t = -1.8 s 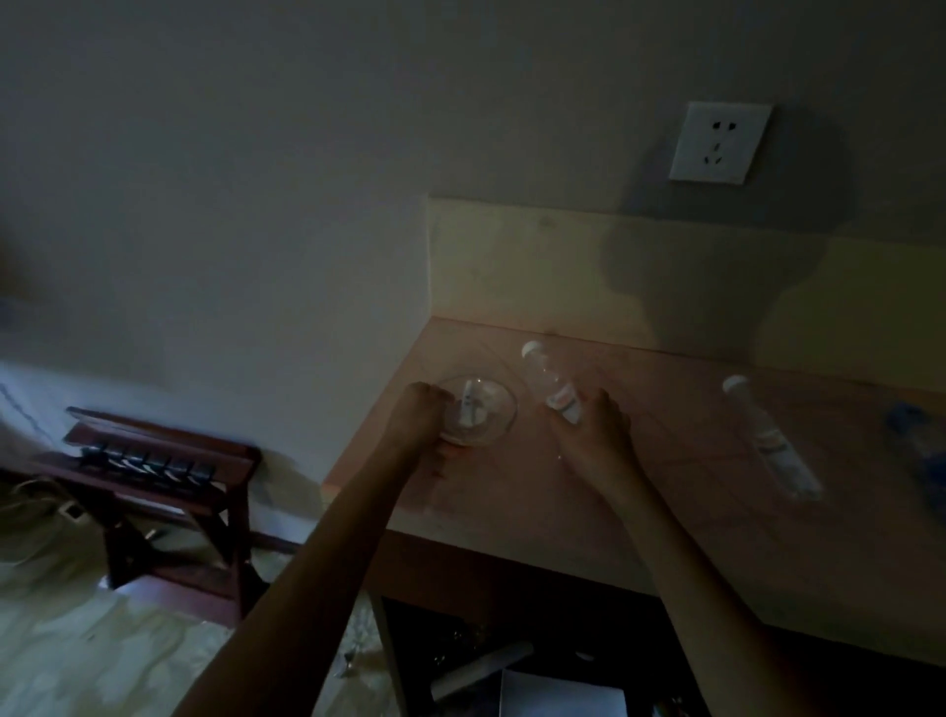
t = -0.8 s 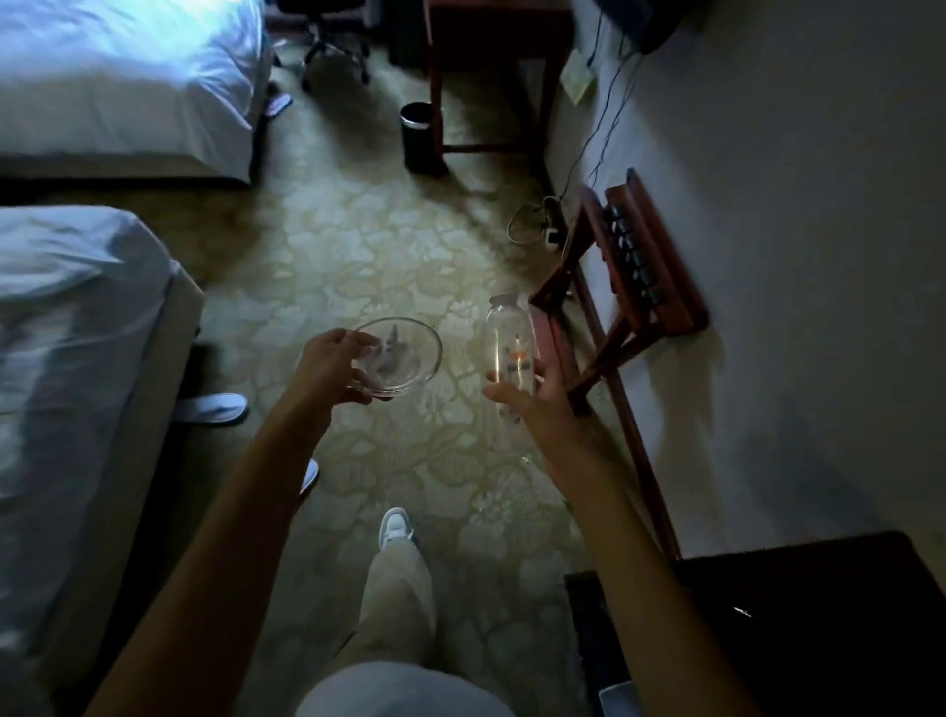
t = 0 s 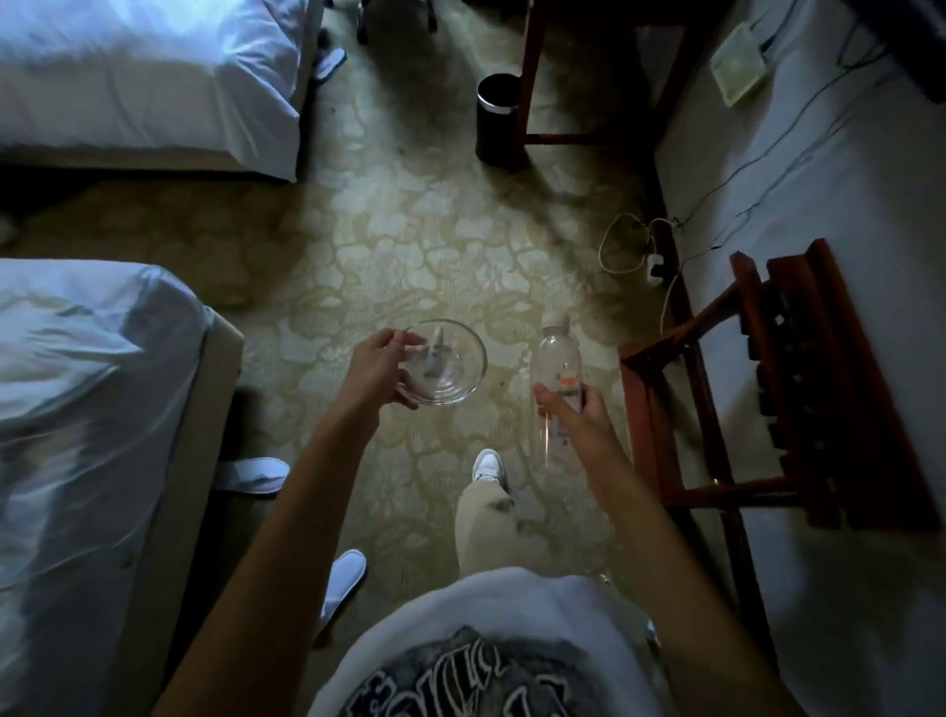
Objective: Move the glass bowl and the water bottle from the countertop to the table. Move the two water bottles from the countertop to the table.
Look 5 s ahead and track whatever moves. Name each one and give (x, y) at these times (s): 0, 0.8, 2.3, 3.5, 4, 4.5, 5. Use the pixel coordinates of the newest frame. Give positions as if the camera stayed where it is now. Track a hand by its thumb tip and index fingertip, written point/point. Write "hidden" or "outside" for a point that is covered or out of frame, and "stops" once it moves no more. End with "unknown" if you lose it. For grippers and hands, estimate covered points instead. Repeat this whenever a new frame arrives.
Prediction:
clear glass bowl: (440, 362) (414, 38) outside outside outside outside hidden
clear bottle with white cap: (557, 392) (491, 63) outside outside stops
left hand: (401, 336)/(422, 346) (387, 21)/(402, 38) outside outside outside outside (486, 22)/(480, 33)
right hand: (536, 387)/(552, 380) (473, 39)/(496, 62) outside outside outside outside (373, 53)/(371, 59)

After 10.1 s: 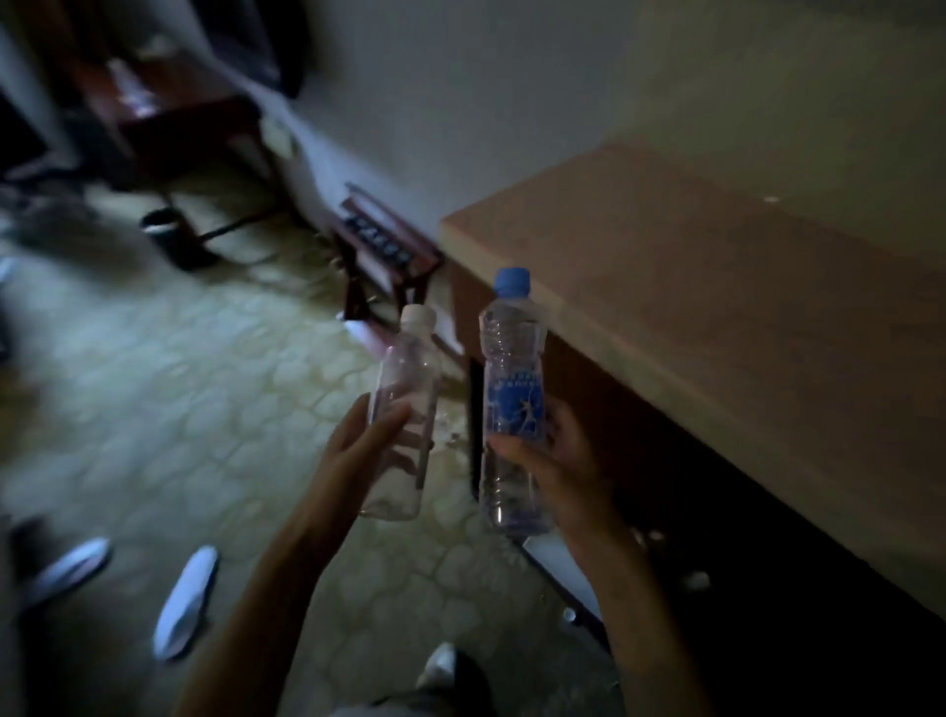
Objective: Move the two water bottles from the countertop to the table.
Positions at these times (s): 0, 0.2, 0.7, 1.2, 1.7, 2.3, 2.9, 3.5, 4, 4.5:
clear bottle with white cap: (402, 415) (290, 424) (94, 329) (80, 254) (30, 179) outside outside (88, 68) (100, 90) (109, 99)
bottle with blue cap and label: (514, 402) (392, 411) (209, 310) (202, 245) (110, 161) (31, 93) (45, 53) (107, 74) (112, 95) (112, 95)
left hand: (410, 411)/(416, 391) (290, 413)/(300, 400) (85, 309)/(106, 318) (71, 231)/(88, 254) (27, 164)/(32, 179) outside outside (82, 70)/(92, 65) (97, 94)/(100, 86) (98, 106)/(111, 97)
right hand: (494, 450)/(512, 399) (378, 457)/(402, 408) (188, 334)/(233, 322) (189, 257)/(209, 252) (101, 168)/(116, 169) (19, 97)/(42, 102) (33, 55)/(54, 60) (93, 79)/(110, 73) (101, 98)/(115, 91) (93, 102)/(114, 98)

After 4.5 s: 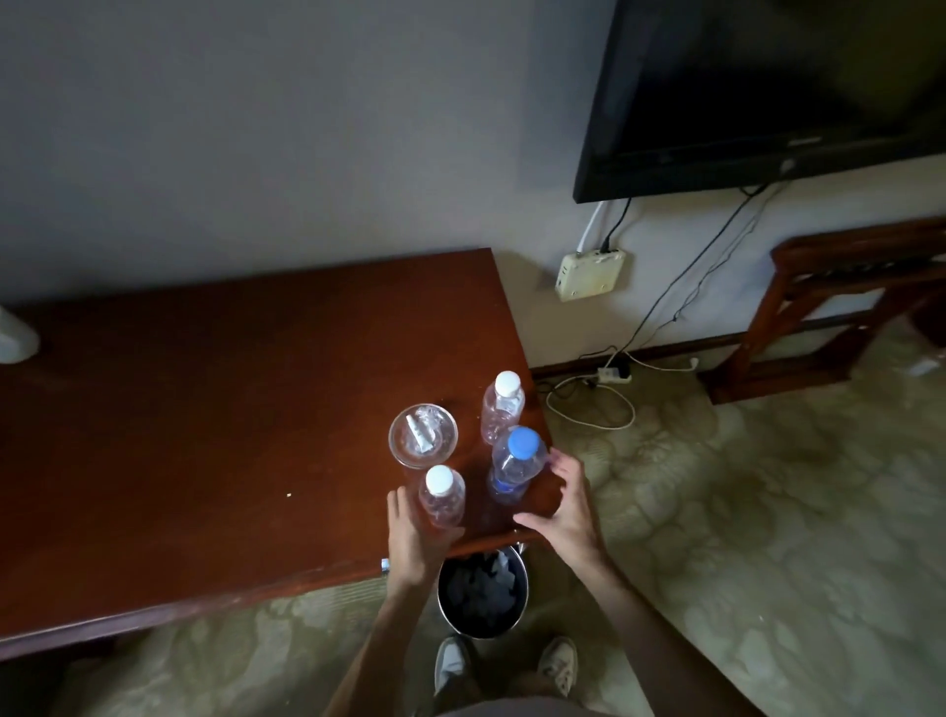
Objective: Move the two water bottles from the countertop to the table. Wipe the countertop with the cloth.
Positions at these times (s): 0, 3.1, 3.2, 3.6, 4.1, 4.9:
right hand: (515, 528)/(550, 460) outside outside outside outside outside

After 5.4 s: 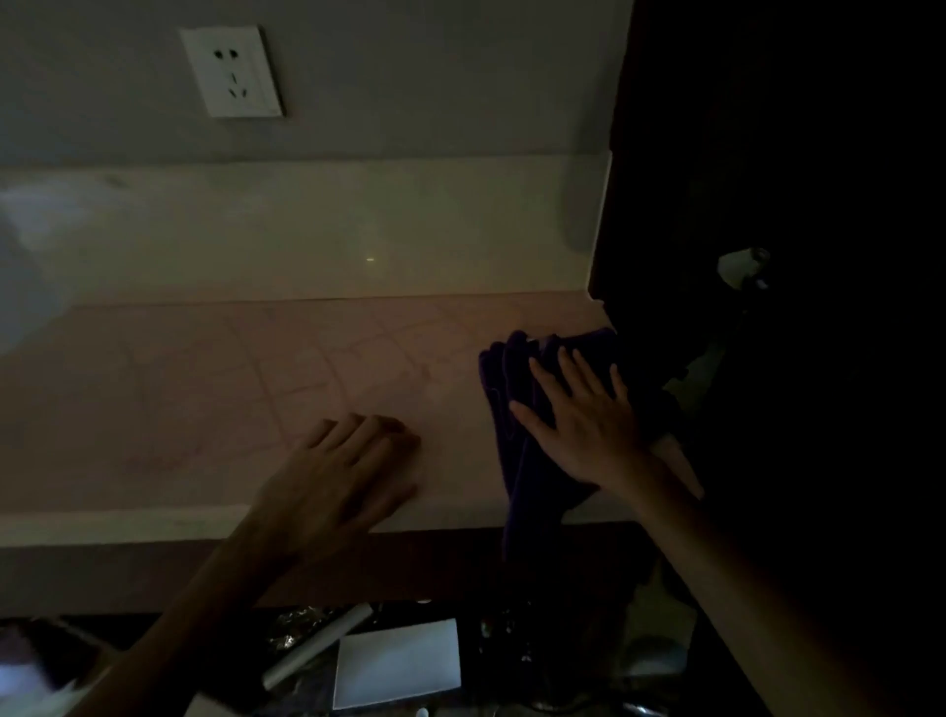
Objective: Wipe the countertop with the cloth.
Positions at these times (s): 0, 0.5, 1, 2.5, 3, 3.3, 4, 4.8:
purple cloth: (550, 414) (524, 347) (500, 431) (364, 352) (304, 443) (285, 352) (178, 461) (90, 449)
left hand: (411, 484)/(409, 442) (399, 469)/(403, 440) (277, 456)/(277, 421) (138, 469)/(152, 450) (56, 463)/(76, 446) (35, 464)/(57, 448) outside outside
right hand: (516, 401)/(536, 358) (483, 344)/(491, 320) (430, 412)/(438, 373) (298, 352)/(317, 327) (202, 451)/(231, 405) (201, 344)/(229, 321) (60, 487)/(95, 433) outside

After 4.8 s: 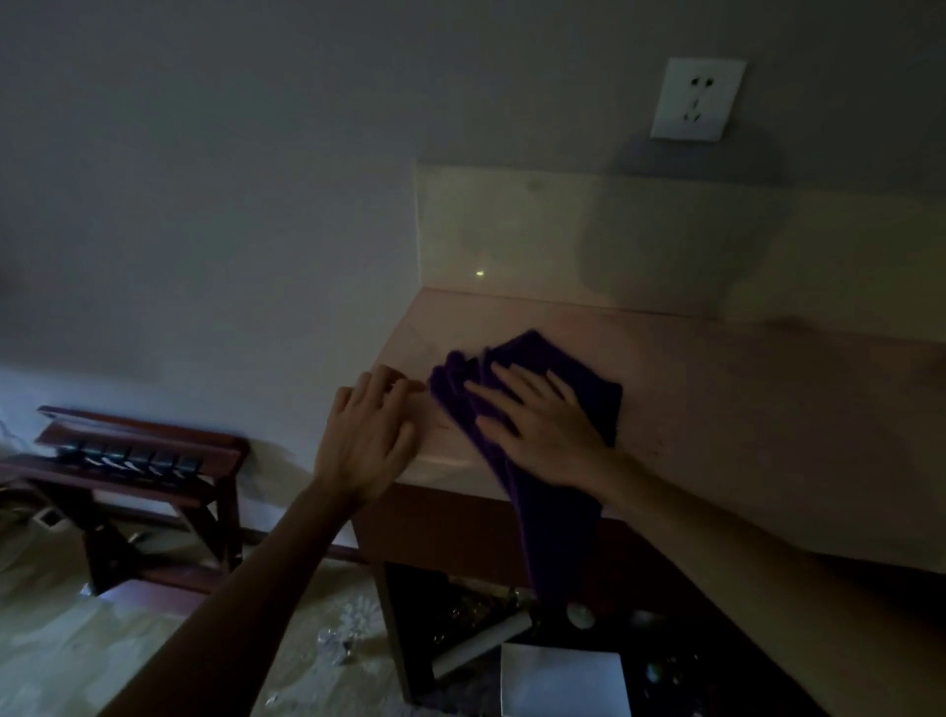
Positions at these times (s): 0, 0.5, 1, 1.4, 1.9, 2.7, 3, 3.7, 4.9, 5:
purple cloth: (532, 421) (480, 351) (433, 388) (431, 413) (438, 317) (772, 354) (926, 382) (908, 413) (568, 340) (650, 348)
left hand: (415, 420)/(415, 400) (384, 416)/(386, 408) (360, 397)/(363, 383) (358, 397)/(364, 399) (431, 388)/(422, 385) (716, 455)/(707, 431) (715, 456)/(701, 426) (660, 443)/(642, 413) (631, 434)/(608, 408) (634, 432)/(610, 408)
right hand: (482, 414)/(471, 380) (434, 340)/(433, 321) (380, 378)/(372, 353) (368, 408)/(357, 377) (391, 312)/(392, 298) (743, 353)/(719, 330) (891, 373)/(871, 349) (865, 402)/(819, 371) (558, 349)/(528, 334) (635, 357)/(603, 339)

